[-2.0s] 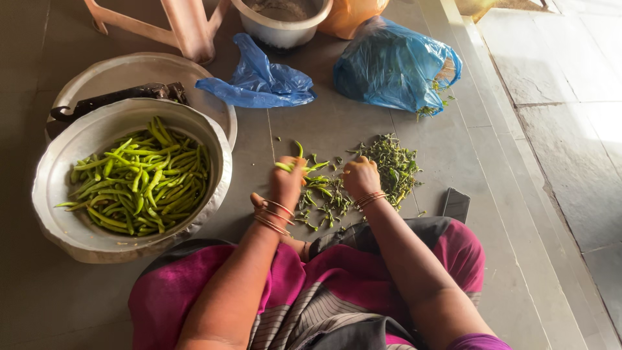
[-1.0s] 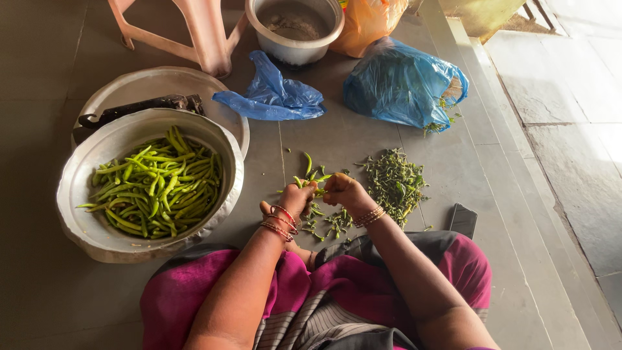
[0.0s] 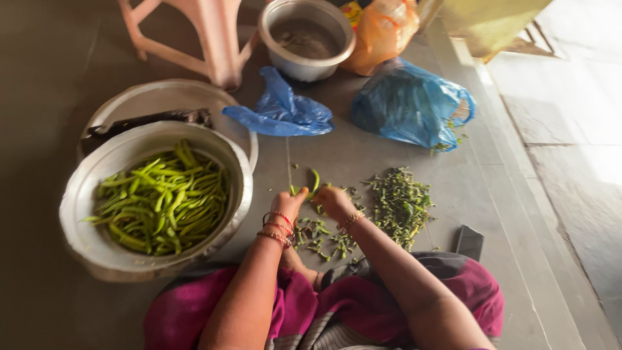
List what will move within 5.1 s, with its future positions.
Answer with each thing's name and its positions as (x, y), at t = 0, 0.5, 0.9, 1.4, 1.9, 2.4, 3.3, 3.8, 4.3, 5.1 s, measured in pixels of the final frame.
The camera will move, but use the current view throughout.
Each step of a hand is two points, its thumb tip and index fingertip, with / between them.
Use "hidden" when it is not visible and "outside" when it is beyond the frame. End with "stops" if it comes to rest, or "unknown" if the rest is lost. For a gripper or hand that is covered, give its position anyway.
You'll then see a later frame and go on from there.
handful of green chilies: (296, 192) (296, 183) (297, 178) (311, 181) (303, 181) (296, 181) (305, 184) (320, 191) (326, 191) hidden
left hand: (307, 189)/(300, 206) (304, 186)/(305, 193) (312, 175)/(305, 192) (323, 180)/(326, 193) (338, 212)/(334, 223) (312, 184)/(304, 185) (318, 180)/(314, 193) (327, 191)/(324, 185) (334, 193)/(329, 195) (293, 177)/(291, 169)
right hand: (310, 198)/(317, 198) (337, 200)/(336, 195) (317, 169)/(325, 167) (327, 190)/(331, 187) (322, 233)/(318, 230) (354, 201)/(348, 197) (343, 187)/(341, 184) (341, 193)/(339, 194) (349, 196)/(353, 197) (339, 212)/(346, 208)

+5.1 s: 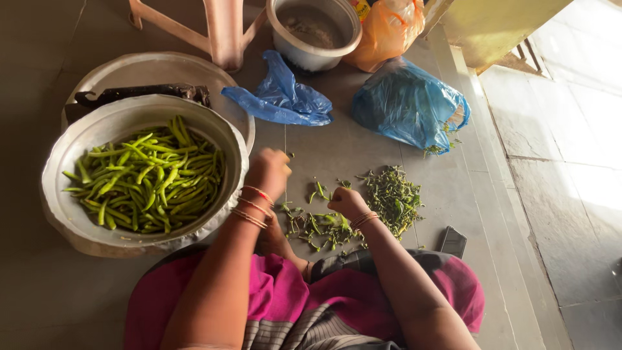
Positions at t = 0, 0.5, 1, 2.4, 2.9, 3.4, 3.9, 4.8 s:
small bunch of green chilies: hidden (314, 193) (304, 192) (284, 195) (283, 196) (291, 194) (171, 140) hidden
left hand: (287, 166)/(285, 158) (316, 186)/(316, 191) (303, 206)/(307, 205) (286, 188)/(288, 188) (283, 186)/(282, 189) (288, 193)/(290, 197) (188, 142)/(175, 131) (240, 159)/(233, 149)
right hand: (328, 205)/(334, 202) (318, 198)/(320, 198) (303, 192)/(306, 198) (285, 204)/(282, 211) (280, 205)/(285, 207) (278, 218)/(278, 217) (338, 192)/(339, 190) (304, 201)/(304, 197)

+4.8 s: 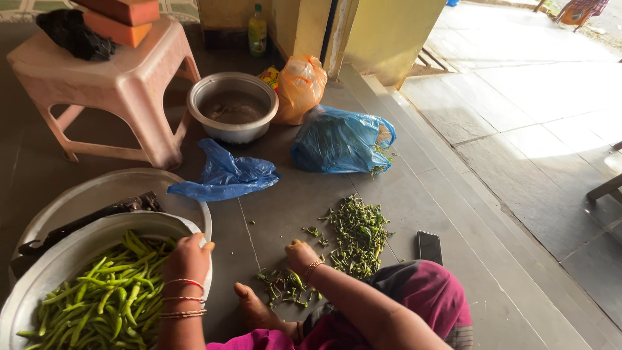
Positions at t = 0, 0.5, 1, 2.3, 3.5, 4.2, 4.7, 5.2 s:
left hand: (210, 243)/(202, 235) (301, 265)/(299, 265) (293, 273)/(292, 272) (233, 237)/(236, 234) (287, 259)/(289, 252) (277, 259)/(281, 255) (287, 249)/(285, 250) (218, 232)/(217, 234)
right hand: (289, 257)/(288, 252) (299, 257)/(300, 246) (293, 260)/(293, 254) (301, 283)/(306, 279) (300, 254)/(297, 245) (301, 252)/(299, 252) (296, 254)/(293, 251) (336, 231)/(334, 231)

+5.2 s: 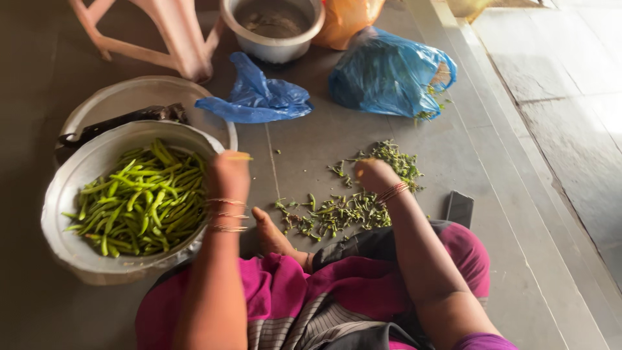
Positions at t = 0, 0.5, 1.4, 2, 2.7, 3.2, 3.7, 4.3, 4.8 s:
green chili: hidden hidden (315, 181) (309, 184) (314, 180) (268, 156) hidden hidden hidden
left hand: (242, 155)/(241, 158) (193, 156)/(185, 153) (297, 184)/(307, 166) (300, 180)/(298, 180) (308, 185)/(305, 185) (259, 158)/(255, 162) (216, 166)/(207, 159) (235, 172)/(224, 162) (242, 174)/(231, 163)
right hand: (360, 176)/(358, 176) (317, 196)/(308, 196) (323, 185)/(317, 181) (320, 189)/(315, 192) (324, 180)/(327, 182) (351, 169)/(357, 168) (284, 229)/(271, 209) (381, 189)/(378, 182) (324, 208)/(322, 206)

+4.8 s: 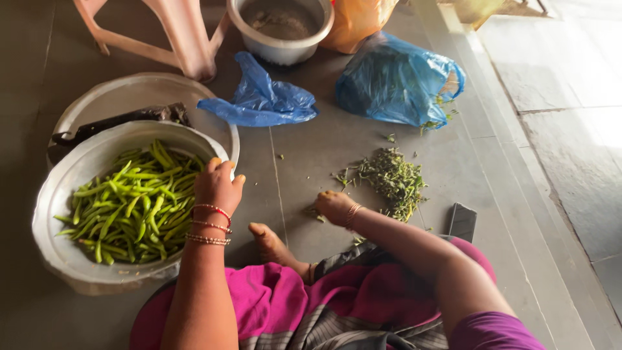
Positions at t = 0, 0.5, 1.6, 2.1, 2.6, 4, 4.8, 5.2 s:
left hand: (242, 177)/(231, 166) (309, 197)/(311, 196) (297, 235)/(296, 222) (264, 204)/(256, 191) (268, 192)/(259, 188) (295, 238)/(293, 221) (302, 271)/(298, 257) (303, 267)/(298, 255)
right hand: (324, 213)/(321, 210) (322, 199)/(321, 202) (302, 183)/(302, 177) (335, 190)/(332, 194) (250, 209)/(250, 180) (316, 251)/(331, 254) (388, 212)/(389, 209) (386, 198)/(384, 185)

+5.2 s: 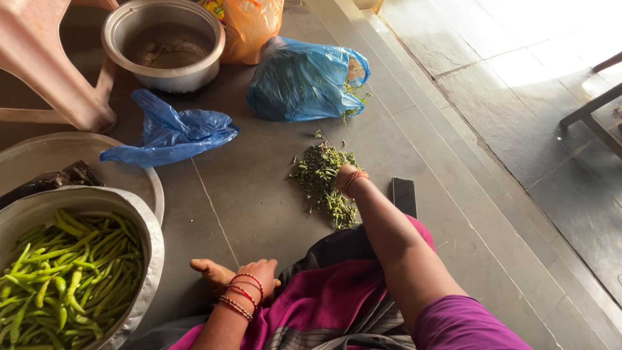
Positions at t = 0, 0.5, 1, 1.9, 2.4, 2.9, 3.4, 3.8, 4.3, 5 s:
green chili: hidden (292, 190) (276, 217) (265, 213) (243, 208) hidden hidden hidden hidden hidden
pile of chili stems: (326, 175) (326, 175) (326, 175) (326, 175) (326, 175) (326, 175) (326, 175) (326, 175) (326, 163) (336, 164)
left hand: (278, 282)/(270, 271) (275, 232)/(269, 211) (272, 221)/(270, 214) (261, 217)/(258, 214) (230, 208)/(229, 210) (95, 244)/(81, 241) (193, 237)/(178, 218) (202, 241)/(187, 220) (205, 246)/(189, 225) (258, 257)/(248, 246)
right hand: (340, 188)/(335, 176) (306, 195)/(297, 190) (294, 211)/(289, 209) (298, 209)/(289, 202) (327, 185)/(326, 180) (383, 166)/(381, 162) (343, 227)/(332, 234) (326, 207)/(311, 209) (321, 183)/(319, 181) (275, 194)/(276, 171)

